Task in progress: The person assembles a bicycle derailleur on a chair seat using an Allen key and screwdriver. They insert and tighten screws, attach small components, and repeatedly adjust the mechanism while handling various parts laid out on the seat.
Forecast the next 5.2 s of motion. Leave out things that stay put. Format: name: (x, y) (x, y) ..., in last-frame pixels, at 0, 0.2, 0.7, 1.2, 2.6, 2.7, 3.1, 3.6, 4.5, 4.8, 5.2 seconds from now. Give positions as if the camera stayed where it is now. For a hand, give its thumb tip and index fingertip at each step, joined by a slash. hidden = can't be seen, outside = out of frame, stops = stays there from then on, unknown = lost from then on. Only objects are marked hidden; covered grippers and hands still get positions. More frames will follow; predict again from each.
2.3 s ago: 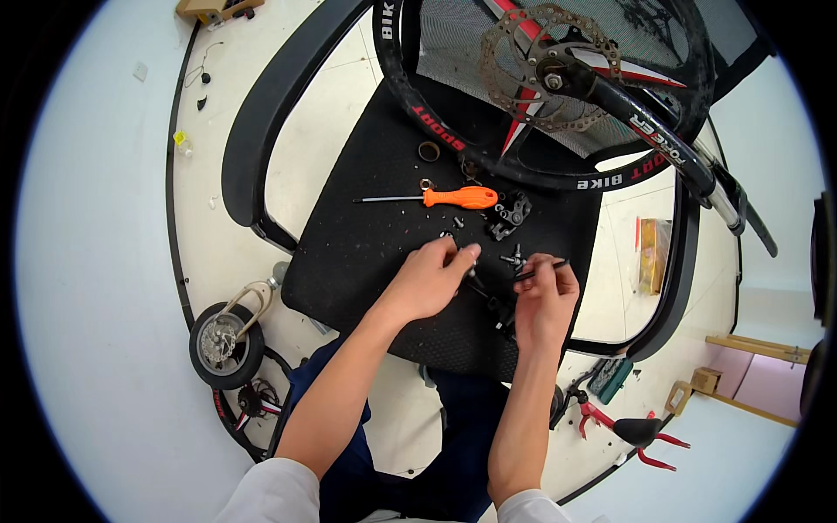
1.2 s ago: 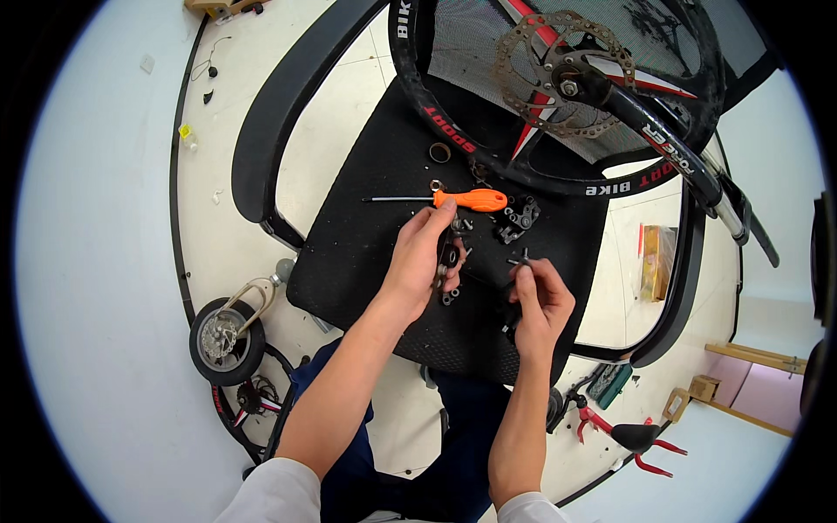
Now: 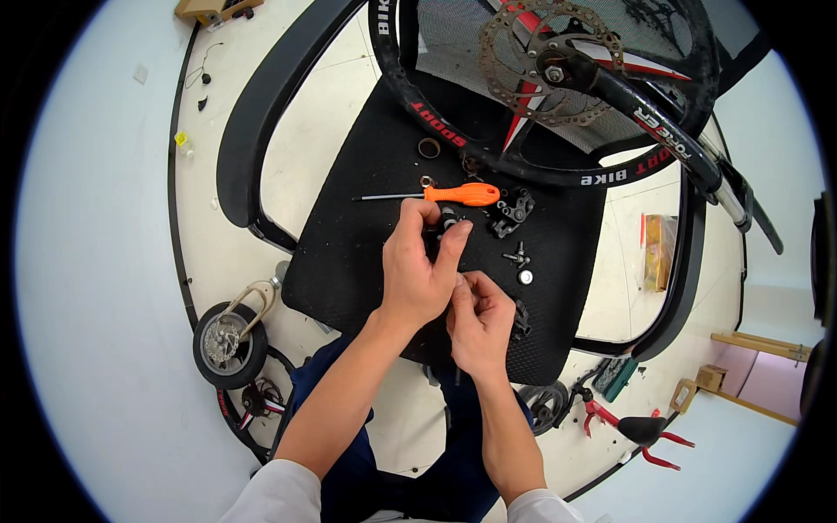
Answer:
black brake caliper assembly: (441, 230) (440, 228) (411, 247) (456, 262) (482, 264) (476, 269) (480, 252) (459, 236) (457, 239) (478, 246) (472, 249)
black Allen key: (458, 366) (464, 337) (480, 259) (558, 259) (550, 257) (539, 263) (544, 255) (536, 246) (536, 256) stops
left hand: (458, 223)/(437, 221) (441, 202)/(438, 217) (405, 192)/(424, 224) (461, 220)/(464, 241) (487, 230)/(485, 254) (482, 227)/(478, 248) (477, 211)/(480, 240) (479, 215)/(472, 224) (475, 223)/(469, 238) (480, 215)/(473, 233) (459, 219)/(468, 238)
right hand: (453, 276)/(447, 298) (451, 277)/(448, 289) (482, 260)/(483, 256) (581, 251)/(554, 252) (511, 248)/(519, 236) (507, 248)/(509, 241) (516, 238)/(532, 207) (512, 242)/(507, 243) (512, 245)/(501, 255) (511, 248)/(512, 238) (509, 247)/(506, 237)

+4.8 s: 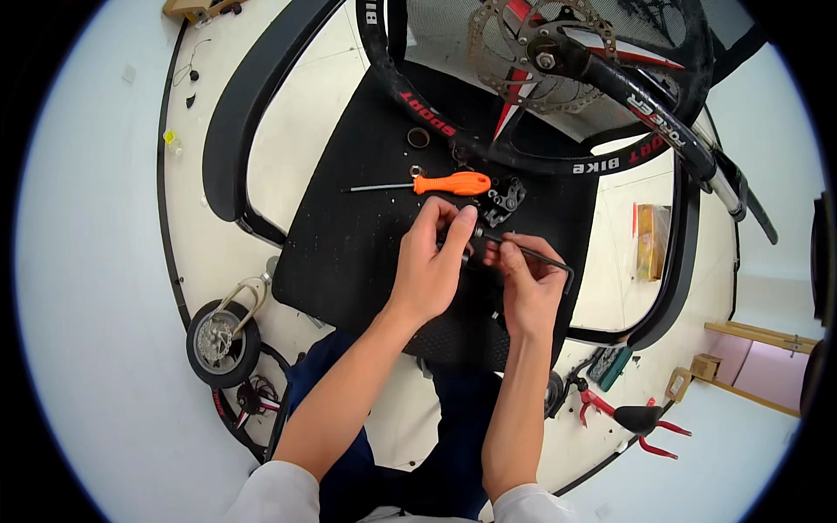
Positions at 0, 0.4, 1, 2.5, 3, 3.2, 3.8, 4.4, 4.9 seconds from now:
left hand: (470, 212)/(463, 231) (449, 217)/(458, 235) (445, 213)/(458, 230) (454, 217)/(462, 228) (455, 225)/(456, 229) (452, 222)/(455, 228) (455, 222)/(462, 229) (454, 221)/(454, 230) (487, 230)/(479, 235)

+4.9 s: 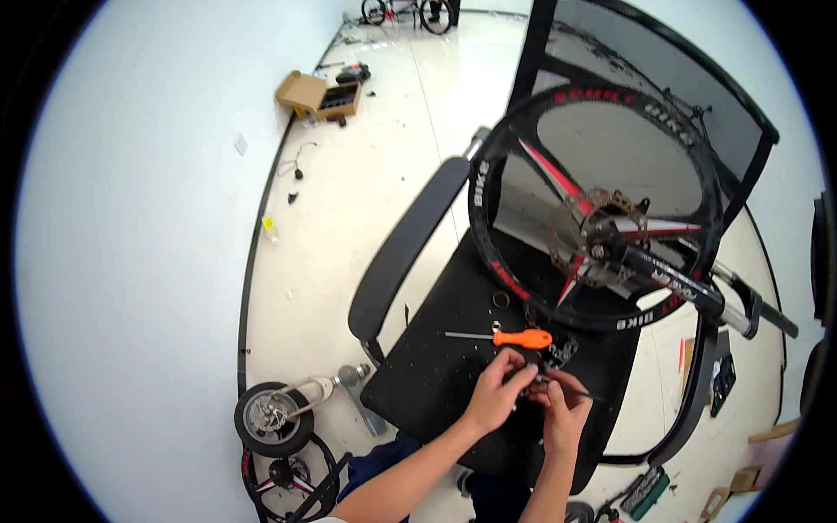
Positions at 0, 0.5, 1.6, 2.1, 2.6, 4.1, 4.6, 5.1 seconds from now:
black brake caliper assembly: (526, 379) (501, 387) (513, 374) (509, 375) stops
black Allen key: (575, 391) (558, 395) (566, 388) (565, 389) (573, 395) hidden hidden hidden
left hand: (532, 367)/(526, 371) (510, 361)/(510, 376) (514, 362)/(509, 367) (517, 358)/(511, 366) (507, 356)/(505, 364) (514, 363)/(503, 367) (516, 361)/(505, 362) (503, 357)/(505, 369)
right hand: (550, 379)/(546, 373) (526, 386)/(528, 377) (538, 371)/(533, 374) (532, 381)/(535, 375) (553, 370)/(544, 366) (523, 377)/(519, 378) (521, 379)/(521, 376) (527, 379)/(527, 377)

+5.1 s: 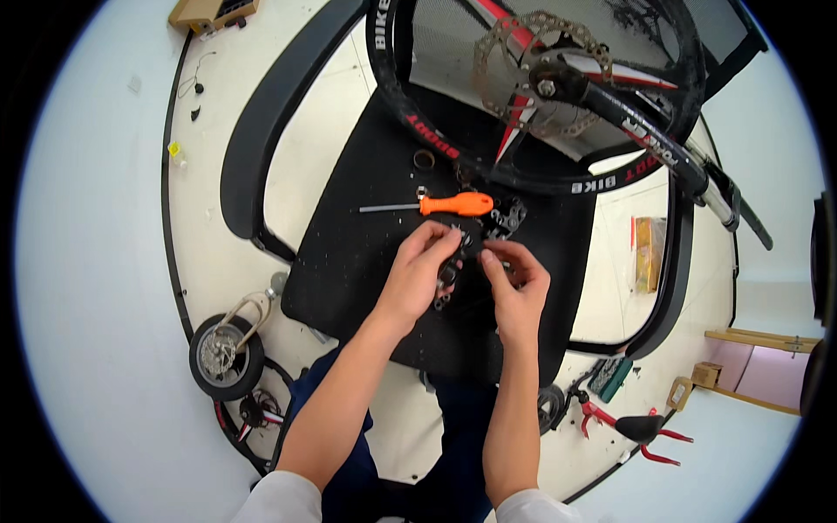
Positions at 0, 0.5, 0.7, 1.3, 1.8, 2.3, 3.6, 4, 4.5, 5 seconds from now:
black brake caliper assembly: (456, 255) (445, 243) (447, 238) (442, 243) (448, 246) (447, 248) (430, 239) (439, 247) (444, 247) (439, 237)
left hand: (454, 230)/(458, 245) (447, 226)/(446, 219) (447, 223)/(440, 213) (440, 218)/(435, 206) (444, 218)/(444, 207) (443, 219)/(443, 211) (432, 216)/(429, 204) (438, 220)/(437, 209) (443, 221)/(442, 209) (452, 225)/(440, 207)
right hand: (486, 257)/(486, 254) (453, 266)/(453, 285) (454, 267)/(453, 272) (448, 267)/(452, 271) (453, 267)/(456, 265) (466, 269)/(466, 265) (477, 262)/(478, 257) (493, 258)/(484, 251) (492, 263)/(494, 249) (482, 256)/(478, 257)

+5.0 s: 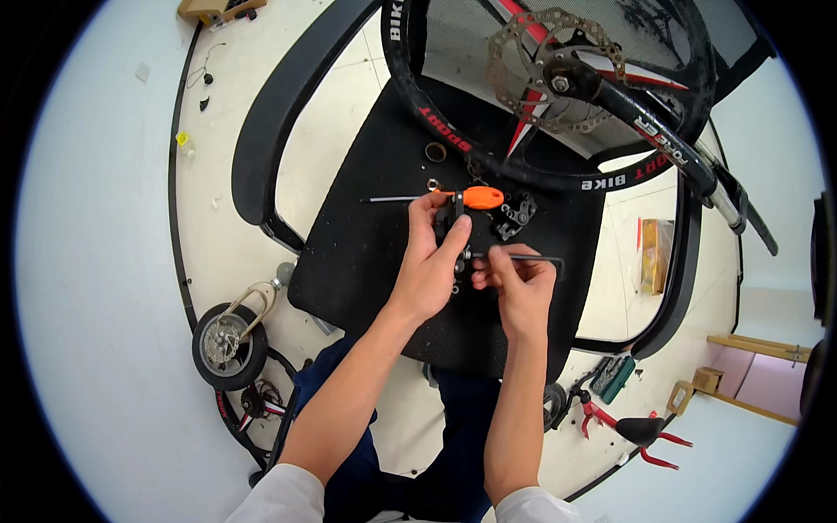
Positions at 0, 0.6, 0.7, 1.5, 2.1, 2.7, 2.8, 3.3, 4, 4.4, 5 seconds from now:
black brake caliper assembly: (450, 229) (452, 234) (452, 235) (455, 236) (456, 235) (459, 235) (456, 238) (449, 250) (454, 247) (458, 248) (449, 242)
black Allen key: (521, 258) (521, 263) (522, 259) (523, 263) (525, 264) (530, 267) (530, 267) (594, 291) (494, 358) (345, 426) (529, 274)
left hand: (463, 217)/(451, 199) (461, 216)/(452, 202) (460, 215)/(451, 201) (464, 219)/(455, 203) (469, 221)/(456, 202) (469, 223)/(458, 203) (466, 219)/(458, 201) (454, 224)/(456, 217) stops
right hand: (492, 249)/(487, 250) (496, 258)/(491, 251) (497, 252)/(489, 249) (494, 262)/(495, 249) (491, 260)/(492, 254) (497, 254)/(490, 256) (500, 254)/(492, 253) (561, 284)/(551, 283) outside outside (502, 260)/(500, 264)

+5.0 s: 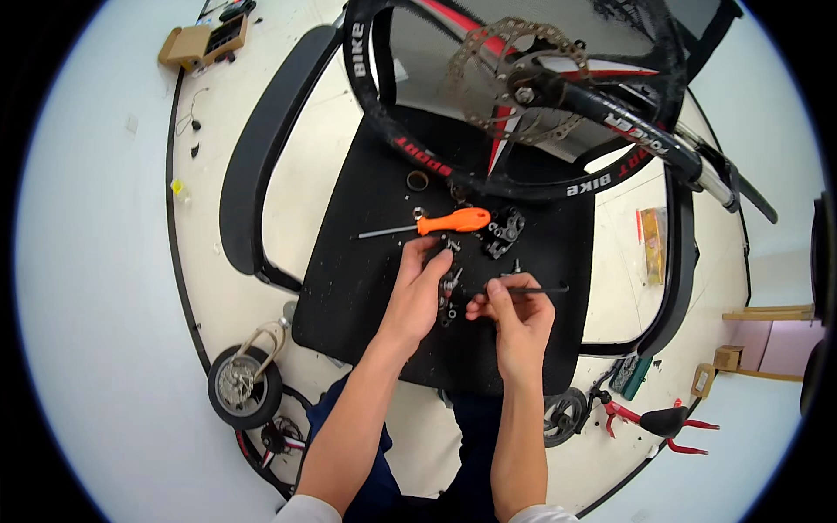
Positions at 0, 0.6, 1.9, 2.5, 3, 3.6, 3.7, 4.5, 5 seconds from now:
black brake caliper assembly: (442, 268) (449, 272) (447, 263) (443, 258) (444, 258) (449, 255) (448, 252) (447, 260) (454, 254)
black Allen key: (523, 290) (516, 290) (509, 286) (495, 272) (491, 275) (483, 262) (482, 261) (500, 269) (488, 259)
left hand: (449, 250)/(443, 241) (454, 250)/(446, 239) (451, 251)/(440, 235) (455, 255)/(440, 237) (456, 256)/(442, 236) (464, 252)/(446, 227) (462, 243)/(441, 215) (455, 253)/(438, 236) (453, 243)/(450, 216)
right hand: (494, 280)/(493, 284) (479, 290)/(480, 285) (477, 275)/(475, 293) (459, 290)/(464, 291) (460, 288)/(462, 291) (469, 279)/(465, 300) (471, 275)/(467, 287) (467, 288)/(472, 279) (479, 275)/(473, 281)

